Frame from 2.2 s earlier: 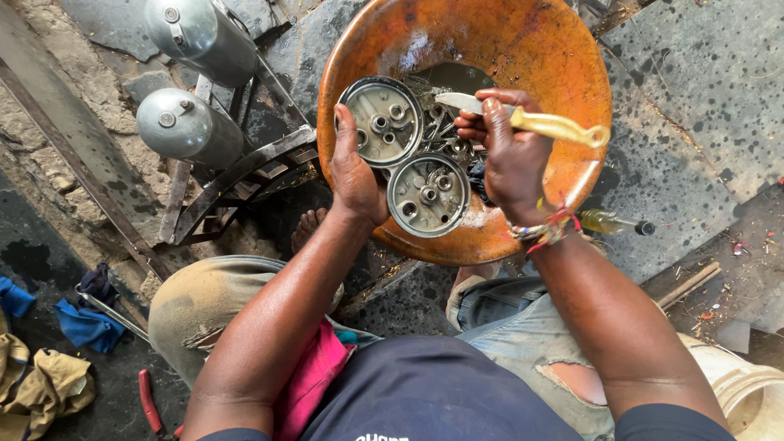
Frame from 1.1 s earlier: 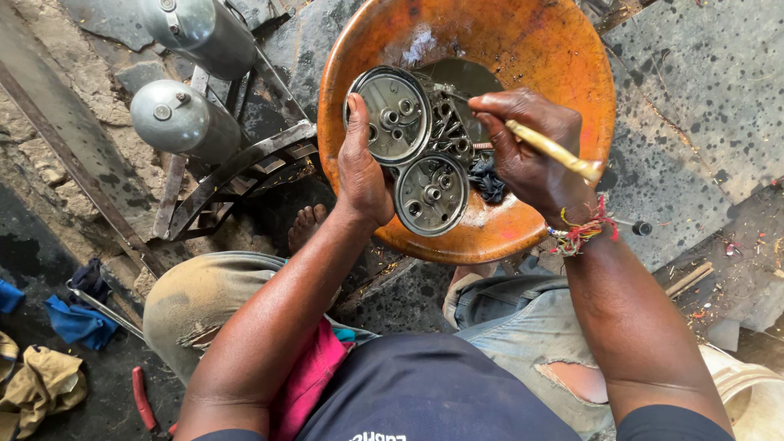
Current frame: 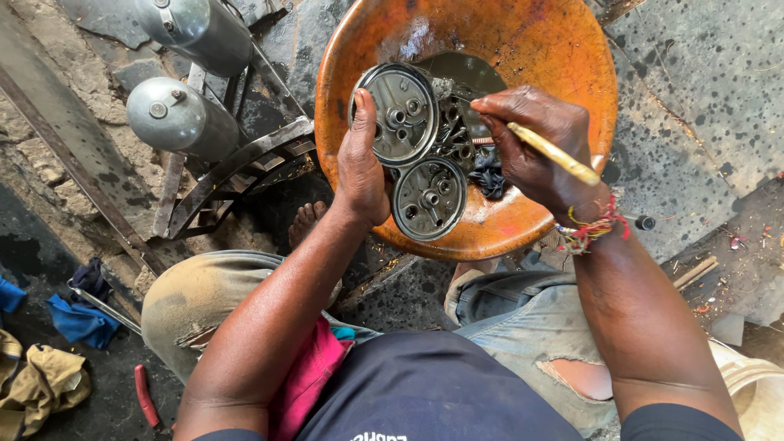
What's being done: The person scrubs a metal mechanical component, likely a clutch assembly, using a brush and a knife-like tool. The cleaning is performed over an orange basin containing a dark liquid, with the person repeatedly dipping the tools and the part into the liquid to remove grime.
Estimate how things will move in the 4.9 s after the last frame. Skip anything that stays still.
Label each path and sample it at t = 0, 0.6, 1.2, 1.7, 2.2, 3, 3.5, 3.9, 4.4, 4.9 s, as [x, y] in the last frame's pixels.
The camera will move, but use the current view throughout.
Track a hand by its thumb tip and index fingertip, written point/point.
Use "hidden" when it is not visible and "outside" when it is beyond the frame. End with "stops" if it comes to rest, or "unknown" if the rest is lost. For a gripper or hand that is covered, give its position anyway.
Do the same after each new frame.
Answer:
yellow-handled knife: [521, 135] [538, 104] [555, 98] [511, 134] [551, 97] [552, 116] [552, 99] [530, 109] [517, 136] [535, 108]
left hand: [356, 96]/[401, 87] [343, 111]/[388, 97] [348, 113]/[387, 95] [364, 119]/[396, 106] [350, 96]/[390, 87] [348, 95]/[396, 86] [365, 105]/[397, 96] [349, 109]/[392, 95] [348, 107]/[390, 95] [350, 117]/[382, 99]
right hand: [484, 117]/[478, 106] [506, 92]/[496, 90] [527, 79]/[518, 68] [479, 107]/[477, 96] [512, 88]/[505, 78] [499, 104]/[492, 94] [497, 96]/[490, 92] [513, 91]/[500, 85] [477, 111]/[475, 103] [505, 94]/[493, 91]

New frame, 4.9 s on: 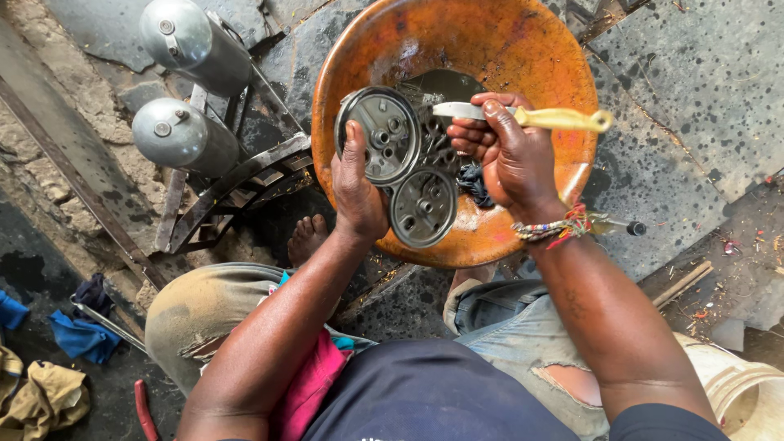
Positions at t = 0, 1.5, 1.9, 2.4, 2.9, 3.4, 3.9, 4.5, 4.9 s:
metal housing with two round plates: [403, 167] [432, 159] [436, 134] [430, 137] [433, 135] [434, 137] [435, 139] [429, 143] [425, 146]
yellow-handled knife: [523, 118] [501, 130] [471, 144] [473, 175] [453, 217] [487, 144] [449, 226] [470, 145] [473, 178]
left hand: [346, 128]/[377, 111] [353, 115]/[425, 123] [376, 124]/[420, 131] [372, 125]/[420, 123] [374, 131]/[412, 133] [378, 131]/[420, 134] [379, 126]/[420, 129] [383, 126]/[424, 141] [375, 129]/[420, 133]
right hand: [494, 105]/[483, 102] [465, 122]/[457, 116] [450, 138]/[436, 135] [435, 159]/[427, 152] [416, 175]/[412, 171] [459, 132]/[447, 129] [418, 184]/[411, 171] [448, 141]/[433, 143] [430, 166]/[425, 158]

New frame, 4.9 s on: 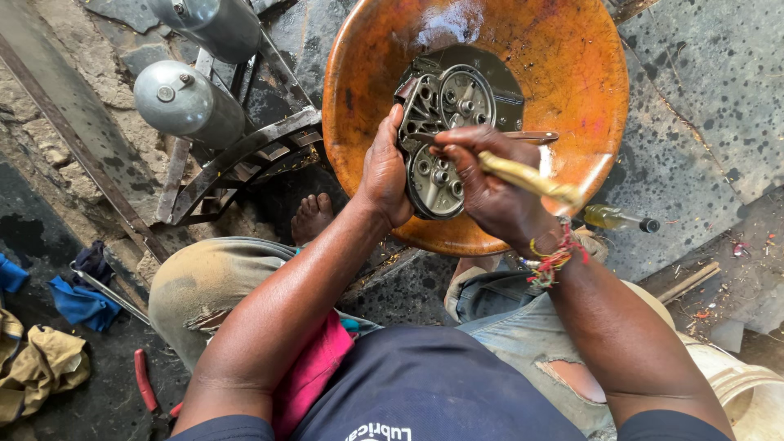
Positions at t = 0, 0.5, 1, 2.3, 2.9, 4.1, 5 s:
metal housing with two round plates: [441, 129] [443, 131] [445, 131] [444, 136] [436, 117] [440, 123] [388, 94]
yellow-handled knife: [494, 165] [470, 204] [457, 216] [494, 162] [501, 116] [507, 120] [457, 169]
left hand: [390, 108]/[436, 114] [390, 110]/[436, 115] [392, 113]/[433, 120] [395, 109]/[433, 118] [405, 112]/[429, 102] [401, 113]/[430, 112] [329, 81]/[362, 65]
right hand: [449, 150]/[444, 141] [438, 178]/[427, 157] [431, 185]/[416, 161] [446, 148]/[442, 139] [474, 112]/[459, 115] [465, 116]/[453, 116] [459, 148]/[444, 128]

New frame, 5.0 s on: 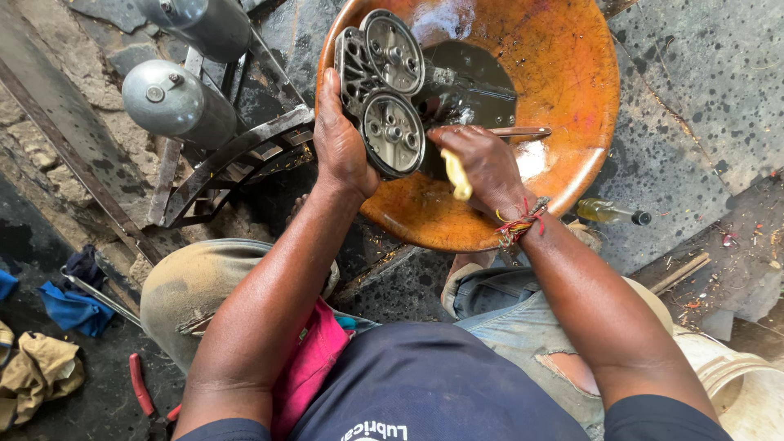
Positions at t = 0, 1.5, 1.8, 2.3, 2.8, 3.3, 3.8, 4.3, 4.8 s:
metal housing with two round plates: [383, 91] [440, 119] [436, 124] [432, 116] [432, 125] [374, 73] [376, 79] [383, 83] [392, 91]
yellow-handled knife: [453, 167] [471, 193] [508, 126] [497, 130] [503, 120] [510, 71] [488, 68] stops
brown-handled metal tool: [507, 131] [507, 131] [507, 131] [507, 131] [507, 131] [507, 131] [437, 129] [470, 174] [470, 174]
left hand: [323, 77]/[357, 61] [395, 100]/[429, 95] [399, 105]/[431, 102] [380, 103]/[420, 104] [393, 109]/[421, 114] [305, 60]/[349, 41] [311, 63]/[355, 48] [317, 65]/[359, 50] [327, 70]/[365, 57]
right hand: [455, 145]/[441, 125] [437, 161]/[424, 143] [452, 121]/[444, 118] [463, 124]/[454, 116] [455, 123]/[447, 119] [497, 95]/[514, 77] [449, 142]/[451, 136] [473, 116]/[477, 96] [496, 106]/[497, 91]

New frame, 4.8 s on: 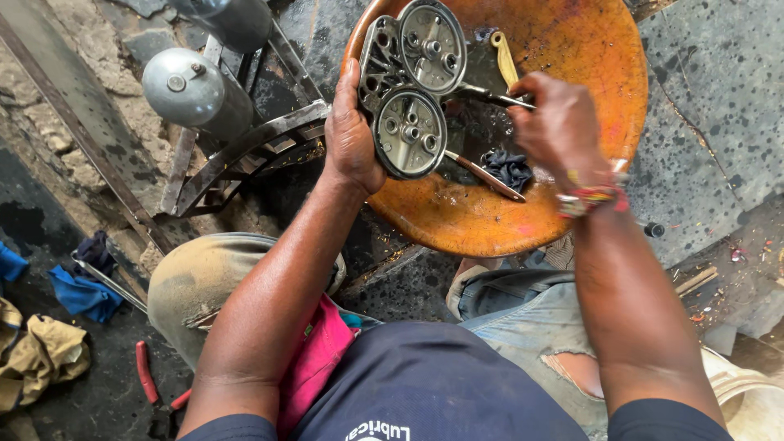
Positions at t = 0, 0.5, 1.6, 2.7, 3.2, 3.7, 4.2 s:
metal housing with two round plates: [410, 88] [413, 93] [444, 132] [436, 130] [440, 145] [441, 137] [434, 137]
dark-handled brush: [502, 99] [504, 95] [489, 185] [574, 96] [532, 159] [554, 134] [550, 131]
left hand: [347, 65]/[384, 52] [356, 72]/[394, 61] [419, 91]/[445, 104] [407, 88]/[436, 97] [418, 95]/[448, 111] [420, 93]/[447, 106] [409, 85]/[435, 100]
right hand: [515, 106]/[516, 91] [484, 105]/[489, 107] [438, 143]/[436, 136] [479, 111]/[478, 96] [449, 128]/[448, 118] [482, 107]/[480, 102] [450, 133]/[454, 119]

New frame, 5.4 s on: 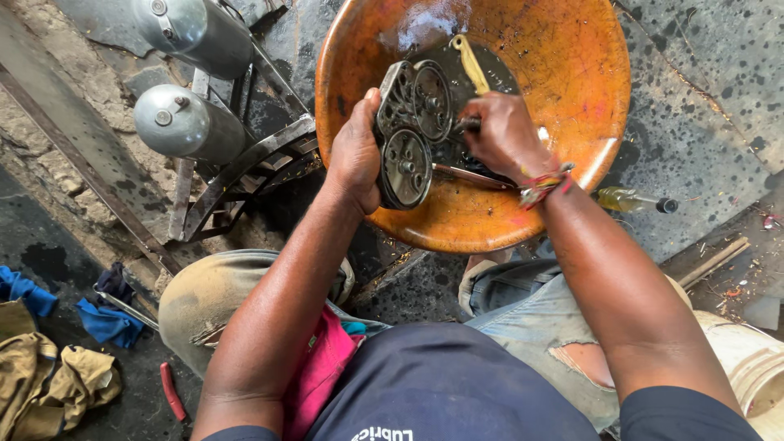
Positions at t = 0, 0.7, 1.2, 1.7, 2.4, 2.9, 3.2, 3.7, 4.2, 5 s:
metal housing with two round plates: [410, 130] [412, 144] [418, 130] [413, 133] [418, 135] [412, 116] [411, 128] [414, 148] [418, 129] [415, 128]
dark-handled brush: [468, 125] [474, 135] [467, 111] [481, 89] [500, 84] [489, 81] [481, 107] [443, 169] [487, 96] [459, 123]
left hand: [367, 89]/[401, 98] [388, 100]/[415, 111] [378, 97]/[407, 100] [382, 99]/[412, 94] [385, 107]/[410, 93] [358, 93]/[393, 93] [369, 94]/[402, 98] [384, 100]/[412, 107] [368, 97]/[402, 102] [373, 101]/[410, 102]
right hand: [467, 119]/[462, 117] [435, 115]/[431, 113] [472, 106]/[469, 108] [419, 103]/[424, 94] [455, 94]/[452, 86] [465, 107]/[474, 118] [411, 119]/[414, 109] [417, 136]/[410, 134] [481, 98]/[480, 98] [431, 113]/[425, 100]

